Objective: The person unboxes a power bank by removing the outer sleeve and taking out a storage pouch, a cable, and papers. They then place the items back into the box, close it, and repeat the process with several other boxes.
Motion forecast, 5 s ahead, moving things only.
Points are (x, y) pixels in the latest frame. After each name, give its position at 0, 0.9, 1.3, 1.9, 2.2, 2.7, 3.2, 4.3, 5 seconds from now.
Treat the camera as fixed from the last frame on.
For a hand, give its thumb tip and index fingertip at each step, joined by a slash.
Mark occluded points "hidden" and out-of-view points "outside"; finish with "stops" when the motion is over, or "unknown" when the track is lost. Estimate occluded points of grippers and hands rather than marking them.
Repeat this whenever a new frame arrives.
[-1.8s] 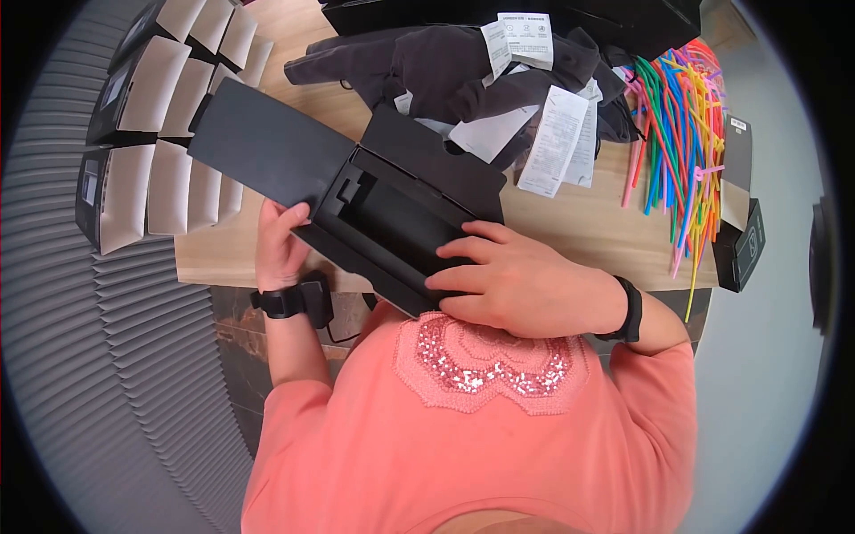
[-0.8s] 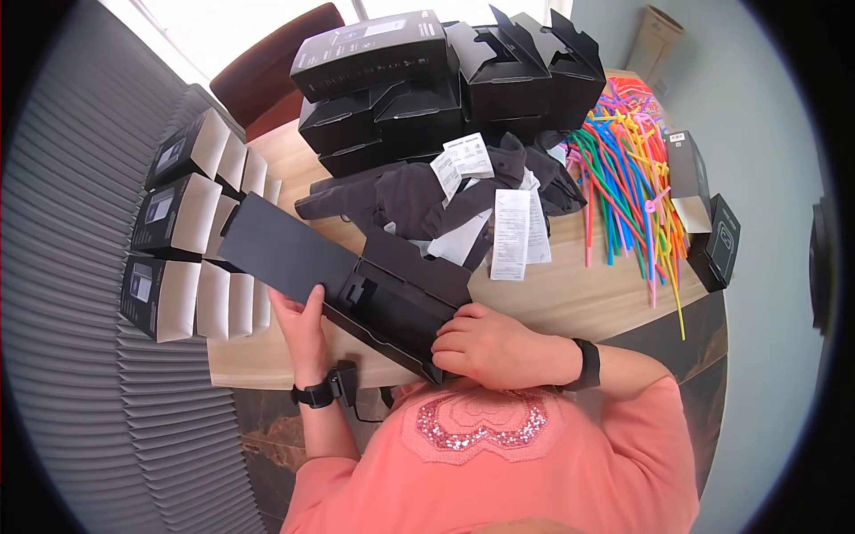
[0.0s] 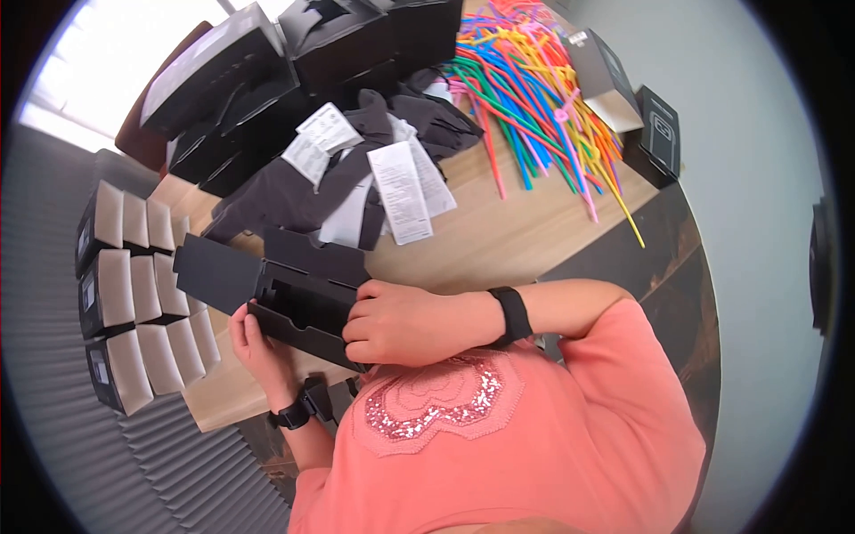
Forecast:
black inner box with hinged lid: (310, 304) (307, 315) (307, 315) (304, 318) (305, 315) (310, 311) (266, 360) (289, 326) (299, 310)
dark gray fabric pouch: (347, 174) (347, 174) (340, 170) (351, 151) (340, 96) (405, 81) (282, 252) (291, 305) (306, 310)
left hand: (249, 316)/(253, 302) (225, 334)/(248, 313) (224, 333)/(247, 310) (223, 332)/(248, 311) (222, 330)/(246, 309) (223, 330)/(239, 307) (238, 315)/(257, 289) (249, 343)/(246, 332) (251, 325)/(249, 310)
right hand: (373, 361)/(372, 352) (367, 275)/(349, 260) (350, 194)/(328, 175) (327, 134)/(316, 131) (318, 94)/(308, 70) (402, 64)/(387, 37) (264, 344)/(241, 299) (318, 304)/(293, 300) (356, 345)/(350, 336)

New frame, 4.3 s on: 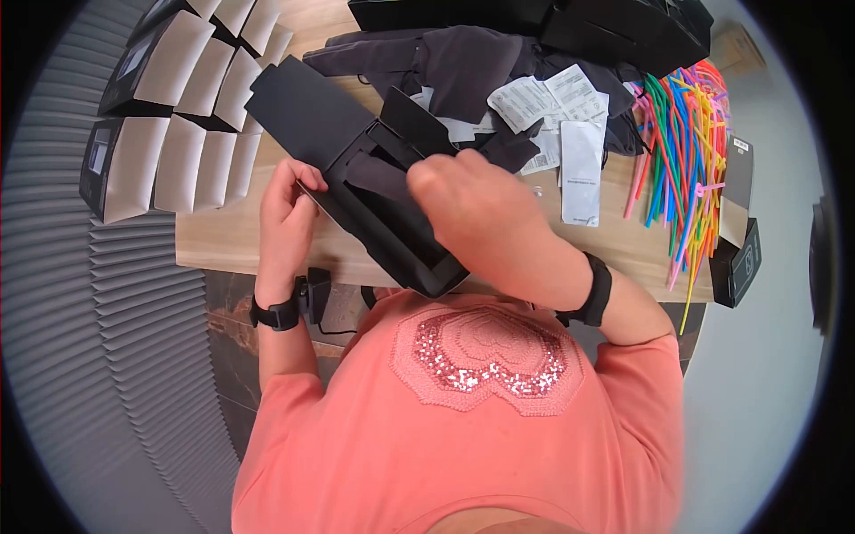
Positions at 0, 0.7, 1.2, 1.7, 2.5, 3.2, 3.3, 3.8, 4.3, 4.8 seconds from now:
black inner box with hinged lid: (387, 207) (411, 197) (419, 205) (421, 205) (424, 206) (389, 198) (388, 200) (404, 203) (411, 207) (418, 210)
dark gray fabric pouch: (394, 184) (396, 197) (410, 210) (410, 210) (410, 210) hidden hidden hidden hidden hidden
long white printed leaflet: (580, 172) (580, 172) (580, 172) (583, 175) (605, 215) (401, 181) (397, 196) (401, 198) (410, 237) (410, 237)
small folded printed paper: (520, 103) (520, 103) (520, 103) (520, 103) (520, 103) (520, 103) (520, 103) (520, 103) (519, 102) (556, 128)
left hand: (308, 198)/(315, 184) (326, 178)/(332, 161) (331, 169)/(332, 165) unknown
right hand: (439, 203)/(422, 183) (441, 266)/(435, 253) (553, 211)/(565, 186) (594, 213)/(610, 222) (634, 227)/(643, 223) (419, 246)/(424, 243) (422, 262)/(423, 256) (448, 264)/(435, 252) (531, 149)/(532, 112) (576, 131)/(575, 104)

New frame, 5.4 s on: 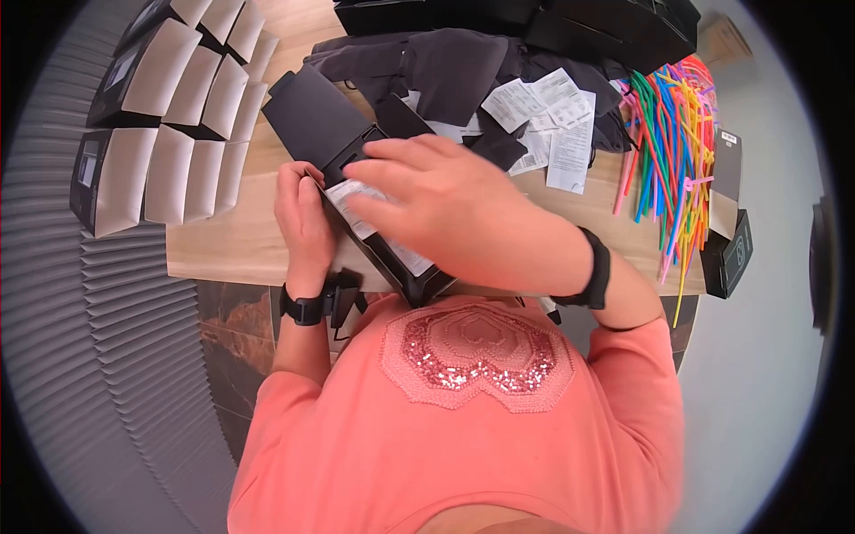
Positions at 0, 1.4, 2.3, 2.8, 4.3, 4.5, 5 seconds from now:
black inner box with hinged lid: (381, 220) (382, 217) (400, 215) (395, 219) (408, 222) stops
small folded printed paper: (355, 204) (371, 197) (390, 216) (390, 216) hidden hidden hidden
left hand: (303, 178)/(317, 178) (302, 178)/(318, 181) (296, 182)/(316, 179) (309, 180)/(315, 176) (424, 300)/(401, 226) stops
right hand: (401, 229)/(385, 211) (412, 238)/(387, 209) (488, 247)/(508, 156) (469, 269)/(450, 236) (480, 273)/(472, 212) (477, 272)/(466, 234) (485, 272)/(461, 260)

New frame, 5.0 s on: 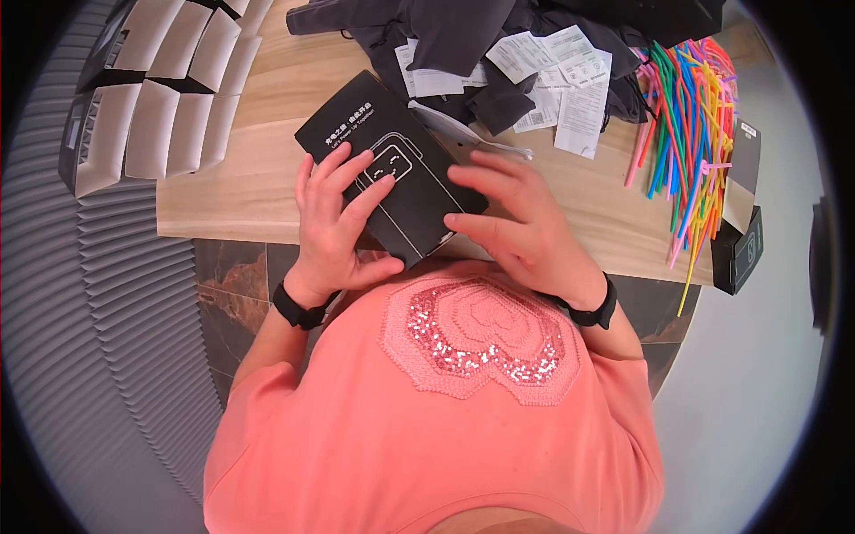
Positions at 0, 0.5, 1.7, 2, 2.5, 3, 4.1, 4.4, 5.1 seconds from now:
black inner box with hinged lid: (394, 171) (396, 166) (402, 172) (402, 172) (416, 175) (413, 170) (391, 168) (385, 167) (407, 186)
black printed power bank sleeve: (743, 171) (743, 171) (743, 171) (743, 171) (743, 171) (750, 178) (333, 162) (189, 228) (256, 205)
left hand: (412, 264)/(389, 179) (416, 261)/(392, 171) (425, 264)/(426, 178) (427, 271)/(422, 174) (422, 253)/(425, 178) (425, 252)/(426, 176) (179, 176)/(215, 129) (139, 284)/(124, 257) (202, 243)/(210, 234)
right hand: (481, 233)/(454, 217) (487, 245)/(469, 217) (477, 239)/(472, 215) (473, 235)/(470, 214) (505, 247)/(504, 224) (752, 208)/(760, 208) (445, 240)/(426, 205) (443, 263)/(441, 178) (463, 263)/(458, 175)

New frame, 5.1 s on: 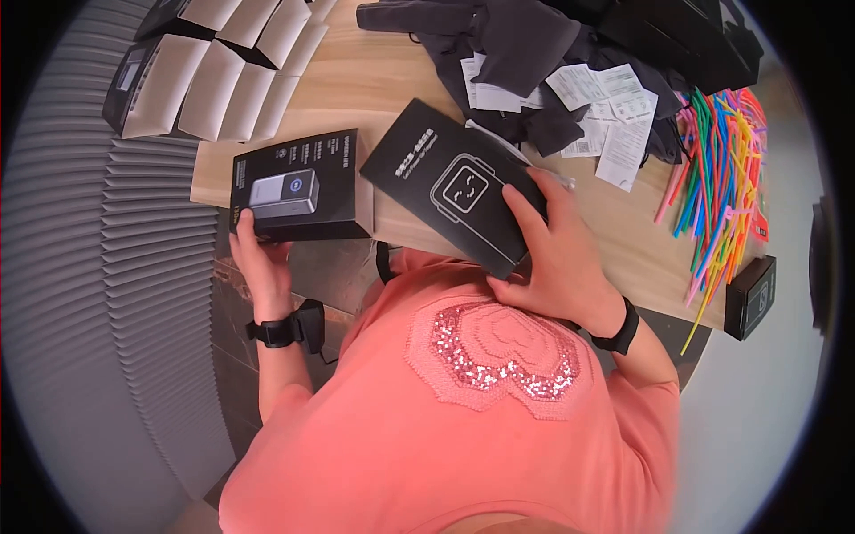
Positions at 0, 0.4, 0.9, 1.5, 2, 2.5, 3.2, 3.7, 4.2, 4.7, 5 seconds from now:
black inner box with hinged lid: (461, 190) (470, 226) (510, 206) (518, 219) (521, 198) (514, 207) (463, 187) (455, 181) (442, 187) (438, 188) hidden
long white printed leaflet: (514, 151) (514, 151) (514, 151) (514, 151) (514, 151) (514, 151) (514, 151) (514, 151) (492, 150) (624, 71) (617, 71)
black printed power bank sleeve: (301, 187) (313, 194) (348, 168) (361, 165) (364, 158) (360, 163) (358, 149) (365, 162) (370, 161) (369, 158) (387, 153)
left hand: (242, 212)/(250, 205) (249, 199)/(257, 191) (296, 171)/(280, 156) (296, 163)/(294, 148) (380, 222)/(419, 107) (410, 225)/(455, 121) (429, 237)/(466, 121) (361, 133)/(308, 92) (366, 132)/(318, 87) (361, 134)/(320, 83) (377, 131)/(342, 75)
right hand: (501, 271)/(511, 186) (535, 290)/(519, 210) (570, 276)/(558, 198) (583, 279)/(562, 208) (586, 263)/(568, 190) (576, 274)/(561, 201) (498, 249)/(507, 166) (477, 251)/(484, 219) (526, 178)/(525, 159) (615, 110)/(621, 106) (468, 190)/(448, 161)

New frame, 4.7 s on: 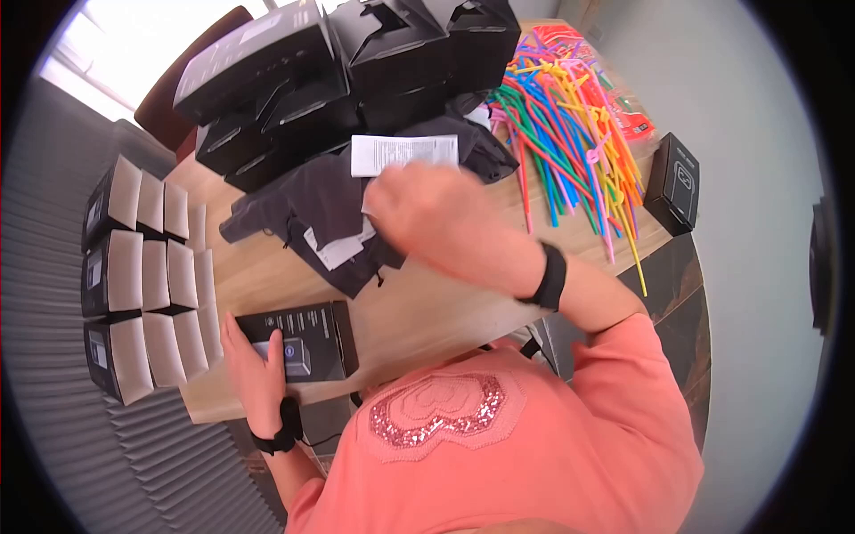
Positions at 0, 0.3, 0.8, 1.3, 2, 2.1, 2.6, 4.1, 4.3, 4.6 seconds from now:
black printed power bank sleeve: (290, 344) (294, 340) (303, 340) (295, 342) (217, 279) (176, 268) (156, 163) (201, 163) stops
left hand: (272, 334)/(226, 312) (280, 327)/(235, 301) (286, 326)/(234, 302) (270, 330)/(217, 315) (227, 317)/(194, 310) (199, 298)/(159, 293) (172, 163)/(145, 158) (173, 151)/(170, 144) (149, 147)/(131, 139) (141, 145)/(109, 170)
right hand: (396, 216)/(397, 210) (352, 339)/(325, 331) (356, 378)/(311, 332) (352, 382)/(306, 322) (314, 359)/(277, 309) (349, 353)/(316, 322) (376, 357)/(342, 334) (376, 355)/(344, 332) (367, 348)/(351, 336) (369, 345)/(353, 334)

